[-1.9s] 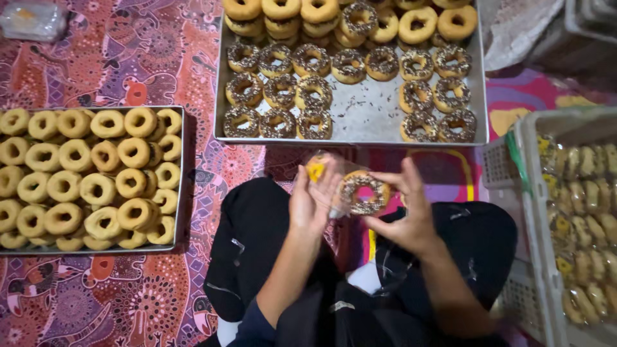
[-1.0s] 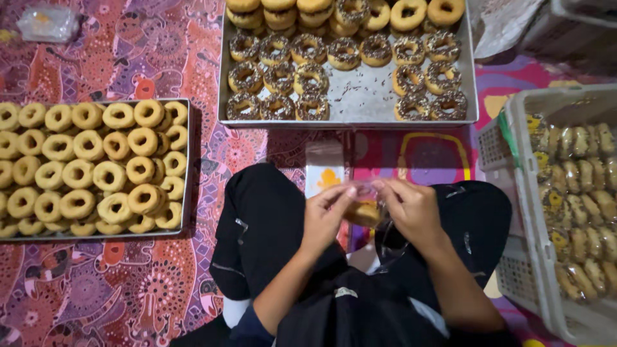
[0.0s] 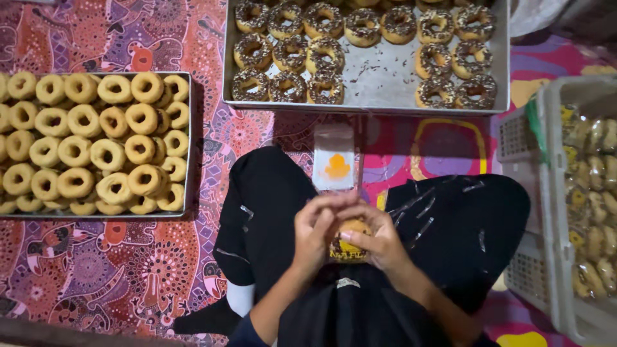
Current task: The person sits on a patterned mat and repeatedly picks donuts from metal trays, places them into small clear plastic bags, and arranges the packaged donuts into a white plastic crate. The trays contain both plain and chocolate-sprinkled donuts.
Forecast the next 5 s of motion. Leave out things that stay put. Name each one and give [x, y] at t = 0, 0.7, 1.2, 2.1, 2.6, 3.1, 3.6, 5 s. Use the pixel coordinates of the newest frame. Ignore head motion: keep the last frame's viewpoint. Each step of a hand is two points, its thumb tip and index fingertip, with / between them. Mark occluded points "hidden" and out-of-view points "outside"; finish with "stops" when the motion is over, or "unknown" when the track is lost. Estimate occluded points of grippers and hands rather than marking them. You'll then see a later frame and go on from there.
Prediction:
chocolate sprinkled donut: [351, 237] [290, 200] [326, 181] [388, 149] stops
chocolate sprinkled donut: [433, 62] [433, 62] [433, 62] [433, 62] [403, 66] [360, 169] [374, 203] [282, 195]
clear plastic bag with yellow logo: [349, 241] [289, 201] [326, 181] [388, 149] stops
clear plastic bag with yellow logo: [335, 159] [335, 159] [334, 162] [302, 149] [313, 146] [340, 154] [376, 199] [281, 195]
left hand: [328, 204]/[344, 198] [279, 215]/[277, 209] [330, 175]/[314, 135] [287, 142]/[306, 138] [290, 138]/[309, 127] [338, 153]/[337, 135] [360, 183]/[365, 171] [271, 214]/[269, 216]
right hand: [350, 230]/[343, 212] [308, 197]/[311, 186] [367, 149]/[375, 153] [403, 104]/[418, 92] [400, 93]/[424, 20] [358, 190]/[412, 140] [386, 181]/[382, 171] [312, 192]/[306, 194]

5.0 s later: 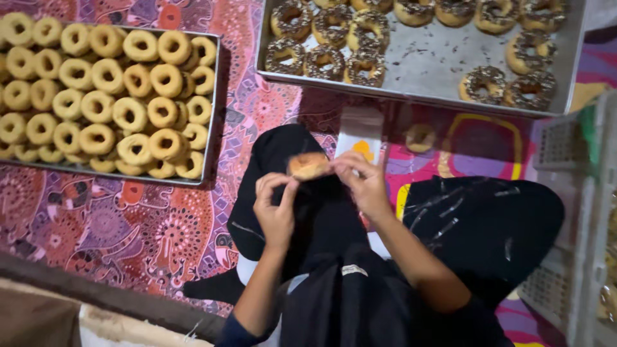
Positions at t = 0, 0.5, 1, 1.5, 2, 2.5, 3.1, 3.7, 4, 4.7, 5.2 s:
chocolate sprinkled donut: [309, 167] [296, 176] [423, 124] [428, 123] stops
chocolate sprinkled donut: [483, 86] [483, 86] [483, 86] [483, 86] [483, 86] [485, 67] [398, 141] [400, 195] [386, 197] [355, 202] [302, 183]
clear plastic bag with yellow logo: [309, 167] [296, 176] [423, 123] [428, 123] stops
clear plastic bag with yellow logo: [360, 140] [360, 140] [360, 140] [361, 142] [312, 127] [333, 123] [396, 136] [409, 190] [409, 230] [356, 199] [301, 183]
left hand: [294, 184]/[291, 185] [287, 188]/[279, 185] [351, 140]/[342, 121] [350, 146]/[348, 104] [297, 117]/[315, 112] [316, 106]/[337, 100] [391, 138]/[391, 126] [391, 170]/[401, 167] [403, 217]/[416, 208] [330, 175]/[337, 173] [292, 198]/[289, 190]
right hand: [340, 166]/[333, 167] [317, 177]/[321, 177] [430, 126]/[446, 126] [350, 122]/[354, 124] [464, 100]/[463, 78] [486, 95]/[534, 9] [431, 169]/[479, 123] [455, 174]/[452, 154] [452, 197]/[456, 198] [375, 172]/[361, 171] [322, 184]/[326, 177]

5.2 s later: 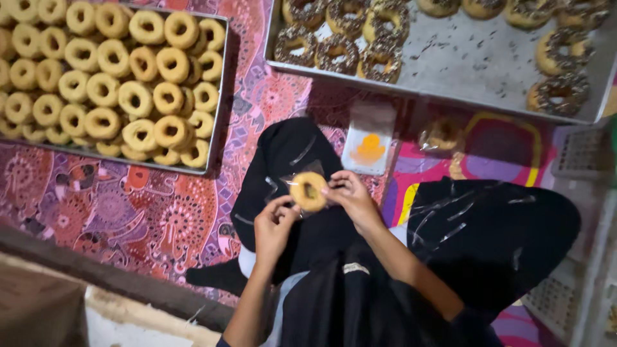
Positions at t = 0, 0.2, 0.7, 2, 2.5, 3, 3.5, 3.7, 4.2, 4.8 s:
chocolate sprinkled donut: [308, 191] [381, 157] [445, 139] stops
chocolate sprinkled donut: [438, 4] [438, 4] [438, 4] [431, 122] [399, 152] [413, 221] [399, 270] [392, 291] [367, 232] [335, 195]
clear plastic bag with yellow logo: [308, 191] [380, 157] [444, 142] stops
clear plastic bag with yellow logo: [369, 139] [369, 139] [369, 151] [350, 116] [397, 147] [422, 219] [406, 256] [400, 302] [368, 231] [336, 197]
left hand: [297, 206]/[295, 198] [333, 209]/[324, 180] [361, 157]/[355, 114] [313, 105]/[340, 87] [391, 154]/[384, 121] [402, 198]/[403, 182] [387, 239]/[404, 235] [395, 277]/[408, 279] [343, 206]/[350, 204] [318, 205]/[316, 195]
right hand: [328, 193]/[332, 186] [403, 156]/[410, 151] [362, 129]/[363, 120] [419, 153]/[509, 83] [408, 192]/[465, 155] [446, 205]/[442, 197] [484, 211]/[496, 206] [436, 255]/[432, 205] [389, 197]/[377, 194] [354, 199]/[351, 193]

